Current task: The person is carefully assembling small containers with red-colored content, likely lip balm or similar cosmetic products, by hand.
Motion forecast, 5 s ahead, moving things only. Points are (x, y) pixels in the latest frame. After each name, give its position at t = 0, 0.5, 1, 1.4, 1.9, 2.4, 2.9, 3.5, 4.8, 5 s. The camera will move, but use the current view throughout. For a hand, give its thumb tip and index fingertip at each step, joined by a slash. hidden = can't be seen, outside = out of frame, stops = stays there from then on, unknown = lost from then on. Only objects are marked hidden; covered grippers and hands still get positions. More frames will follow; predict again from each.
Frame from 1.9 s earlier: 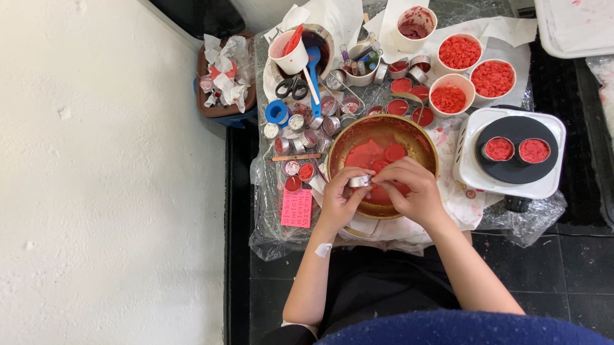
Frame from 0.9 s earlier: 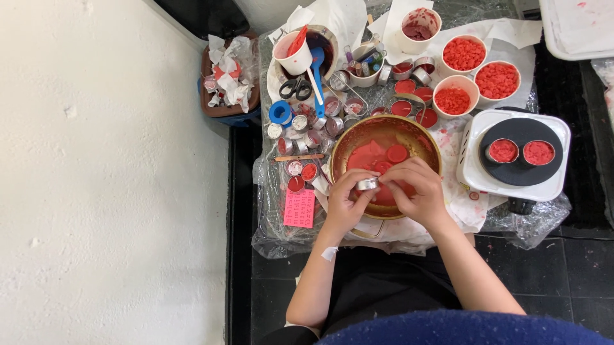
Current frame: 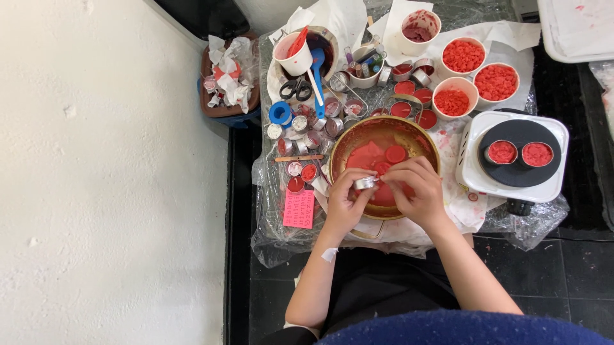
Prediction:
left hand: (374, 188)/(372, 177) (364, 184)/(358, 172) (363, 183)/(358, 170) (367, 187)/(357, 180) (369, 185)/(363, 173) (374, 185)/(366, 169) (378, 191)/(369, 163) (379, 195)/(372, 159) (378, 194)/(372, 165) (376, 193)/(367, 162)
right hand: (388, 181)/(385, 176) (387, 172)/(377, 163) (388, 170)/(384, 159) (385, 176)/(386, 167) (385, 181)/(382, 171) (385, 181)/(382, 173) (388, 181)/(384, 173) (390, 183)/(386, 175) (390, 186)/(387, 180) (388, 193)/(383, 187)

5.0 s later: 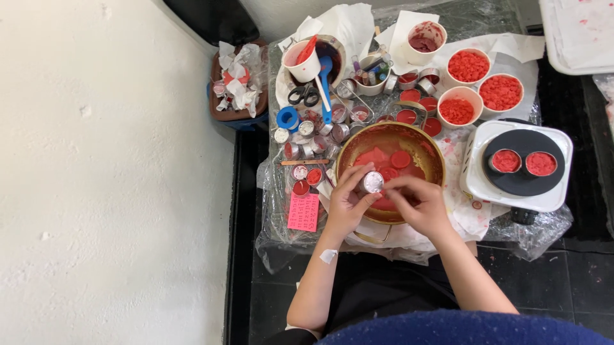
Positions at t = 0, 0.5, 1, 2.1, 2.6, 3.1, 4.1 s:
small aluminum tealight cup: (373, 182) (277, 185) (281, 181) (304, 174) (307, 172) (300, 176) (370, 171)
pink-tipped wire pick: hidden hidden hidden hidden (320, 158) (323, 158) (390, 175)
left hand: (379, 195)/(371, 164) (284, 190)/(270, 172) (288, 186)/(281, 174) (306, 178)/(303, 168) (312, 177)/(311, 167) (300, 180)/(303, 170) (370, 172)/(375, 167)
right hand: (391, 196)/(386, 190) (333, 192)/(324, 181) (327, 170)/(327, 164) (325, 161)/(330, 157) (319, 167)/(316, 153) (328, 160)/(323, 157) (393, 182)/(390, 174)

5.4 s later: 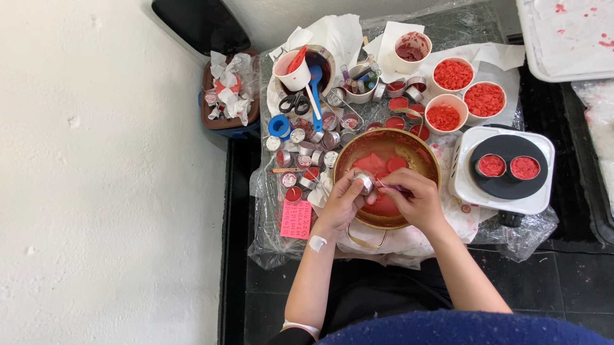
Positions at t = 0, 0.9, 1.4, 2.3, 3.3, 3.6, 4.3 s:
left hand: (358, 180)/(370, 182) (360, 181)/(370, 182) (365, 187)/(370, 182) (377, 192)/(374, 182) stops

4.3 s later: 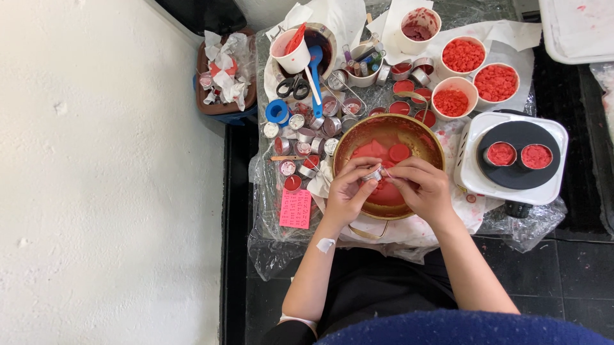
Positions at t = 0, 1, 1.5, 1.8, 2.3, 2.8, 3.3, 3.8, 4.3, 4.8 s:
small aluminum tealight cup: (372, 175) (372, 175) (374, 174) (373, 172) (362, 168) (363, 167) (372, 170) stops
pink-tipped wire pick: (388, 173) (387, 175) (387, 177) (387, 175) (402, 173) (406, 173) (407, 171) (393, 171) (389, 180) (387, 181)
left hand: (376, 182)/(380, 169) (377, 183)/(382, 172) (378, 182)/(382, 172) (379, 182)/(383, 169) (358, 172)/(367, 162) (350, 167)/(364, 159) (368, 174)/(375, 167) (368, 178)/(360, 171) (371, 180)/(360, 175) (373, 182)/(360, 177)
right hand: (389, 179)/(389, 172) (390, 179)/(389, 172) (389, 180)/(387, 172) (389, 179)/(388, 174) (389, 172)/(402, 177) (391, 164)/(387, 155) (395, 166)/(395, 165) (387, 173)/(387, 168) (387, 182)/(384, 175) (390, 184)/(385, 176)

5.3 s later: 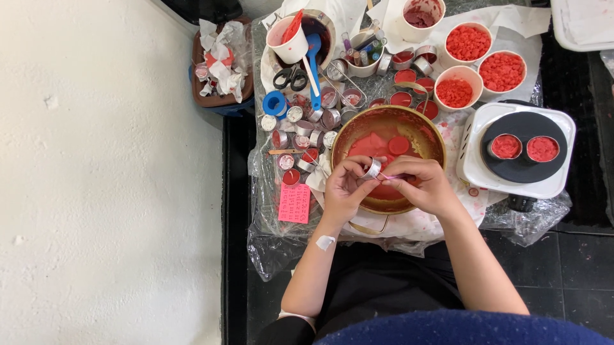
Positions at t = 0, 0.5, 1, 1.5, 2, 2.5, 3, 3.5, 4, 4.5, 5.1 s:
small aluminum tealight cup: (372, 170) (368, 174) (369, 176) (369, 178) (363, 173) (359, 169) (362, 171) (365, 172) (369, 177) stops
pink-tipped wire pick: (390, 177) (390, 179) (391, 182) (391, 183) (394, 178) (393, 169) (393, 161) (391, 166) (394, 171) (393, 174) (410, 167)
left hand: (375, 182)/(361, 176) (375, 184)/(358, 178) (377, 186)/(360, 180) (376, 186)/(359, 181) (374, 184)/(356, 178) (369, 176)/(360, 160) (374, 175)/(367, 161) (379, 180)/(372, 168) (383, 185)/(377, 175) (387, 189)/(380, 178) (380, 183)/(377, 169)
right hand: (389, 182)/(385, 176) (391, 182)/(385, 176) (391, 185)/(386, 180) (392, 186)/(388, 181) (394, 183)/(391, 177) (390, 164)/(384, 160) (393, 166)/(389, 159) (390, 173)/(387, 168) (394, 177)/(390, 172) (395, 180)/(391, 176) (394, 168)/(402, 170)

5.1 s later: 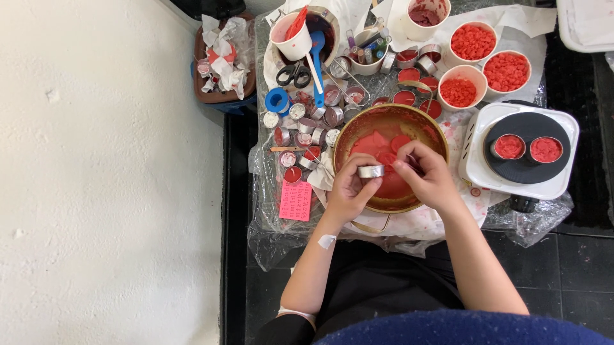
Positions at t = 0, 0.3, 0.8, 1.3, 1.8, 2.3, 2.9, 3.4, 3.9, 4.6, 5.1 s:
small aluminum tealight cup: (370, 172) (368, 167) (376, 161) (375, 160) (376, 160) (375, 160) (370, 164) (368, 157) stops
pink-tipped wire pick: (411, 165) (406, 163) (393, 171) (395, 167) (393, 168) (399, 161) (407, 165) (398, 167) (387, 170) (391, 163) (395, 164)
left hand: (380, 181)/(377, 166) (376, 176)/(375, 160) (377, 173)/(379, 153) (376, 172)/(377, 153) (376, 173)/(377, 154) (377, 173)/(377, 154) (378, 171)/(376, 162) (359, 163)/(367, 150) (369, 169)/(369, 156) (373, 174)/(369, 156) (365, 166)/(365, 153)
right hand: (394, 165)/(402, 168) (394, 164)/(395, 162) (388, 176)/(391, 167) (389, 173)/(392, 165) (387, 174)/(390, 167) (391, 166)/(394, 160) (389, 160)/(400, 170) (398, 157)/(400, 148) (388, 174)/(386, 166) (390, 169)/(389, 161) (393, 168)/(392, 161)

